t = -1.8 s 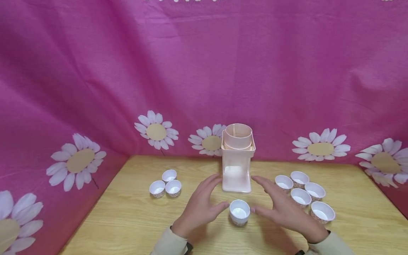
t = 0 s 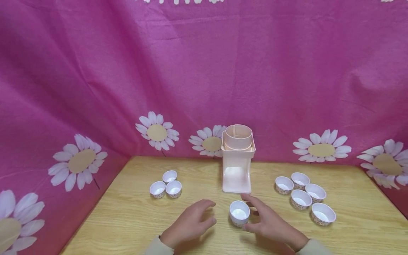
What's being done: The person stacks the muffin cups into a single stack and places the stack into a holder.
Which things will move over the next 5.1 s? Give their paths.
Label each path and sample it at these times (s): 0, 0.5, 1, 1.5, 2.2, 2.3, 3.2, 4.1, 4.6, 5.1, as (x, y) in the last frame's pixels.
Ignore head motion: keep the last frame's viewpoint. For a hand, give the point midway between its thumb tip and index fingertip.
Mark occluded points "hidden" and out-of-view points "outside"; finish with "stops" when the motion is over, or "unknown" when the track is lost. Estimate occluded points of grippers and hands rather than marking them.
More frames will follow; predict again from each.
left hand: (217, 207) (212, 210) (221, 212) (219, 211) (215, 202) (214, 201) (192, 189) (187, 191) (176, 183) (165, 181)
right hand: (242, 206) (236, 206) (236, 207) (236, 206) (235, 206) (235, 205) (234, 202) stops

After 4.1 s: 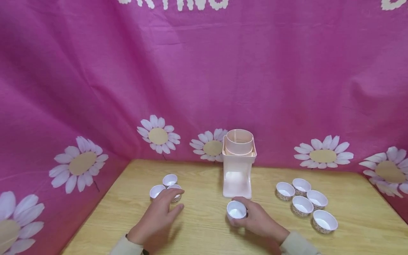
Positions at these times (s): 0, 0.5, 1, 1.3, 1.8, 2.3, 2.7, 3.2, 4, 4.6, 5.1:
white patterned muffin cup: (156, 192) (156, 192) (156, 192) (156, 192) (158, 192) (158, 192) (158, 192) (157, 192) (155, 193) (153, 192) (159, 181)
left hand: (187, 195) (176, 187) (165, 184) (162, 185) (162, 186) (162, 188) (165, 189) (163, 190) (161, 190) (160, 188) (166, 178)

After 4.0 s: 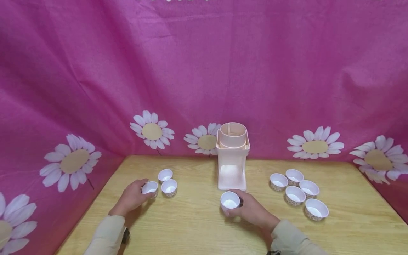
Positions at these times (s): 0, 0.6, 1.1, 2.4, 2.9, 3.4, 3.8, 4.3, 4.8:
white patterned muffin cup: (150, 188) (148, 187) (153, 176) (189, 177) (192, 176) (204, 178) (219, 182) (226, 187) (230, 190)
left hand: (157, 185) (155, 184) (161, 173) (195, 175) (199, 173) (209, 175) (223, 177) (229, 182) (234, 186)

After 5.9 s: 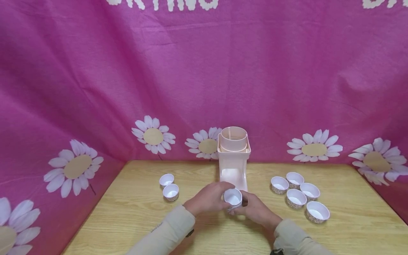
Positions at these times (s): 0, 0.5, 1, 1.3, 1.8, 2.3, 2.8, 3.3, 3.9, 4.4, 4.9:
left hand: (235, 195) (228, 191) (213, 189) (203, 188) (179, 182) (150, 173) (141, 173) (175, 180) (178, 189) (177, 190) (177, 193)

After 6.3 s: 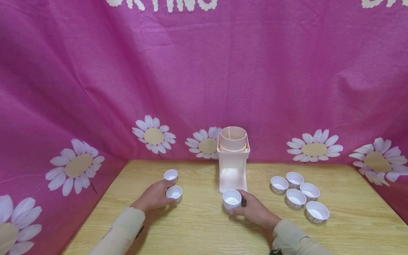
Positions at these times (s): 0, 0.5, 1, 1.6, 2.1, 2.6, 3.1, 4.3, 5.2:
white patterned muffin cup: (174, 193) (180, 190) (193, 187) (202, 186) (211, 187) (219, 189) (229, 190) (231, 195) (232, 197)
left hand: (180, 190) (186, 188) (197, 185) (206, 183) (215, 185) (222, 186) (232, 187) (234, 193) (233, 193)

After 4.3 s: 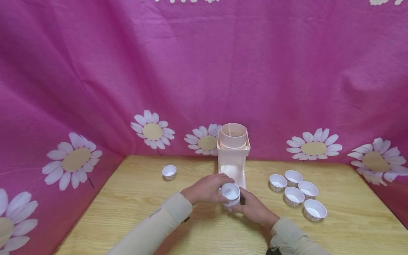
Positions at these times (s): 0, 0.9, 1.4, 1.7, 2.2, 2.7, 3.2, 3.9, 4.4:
left hand: (233, 190) (232, 190) (230, 189) (228, 189) (210, 177) (183, 166) (176, 165) (176, 167) (178, 170)

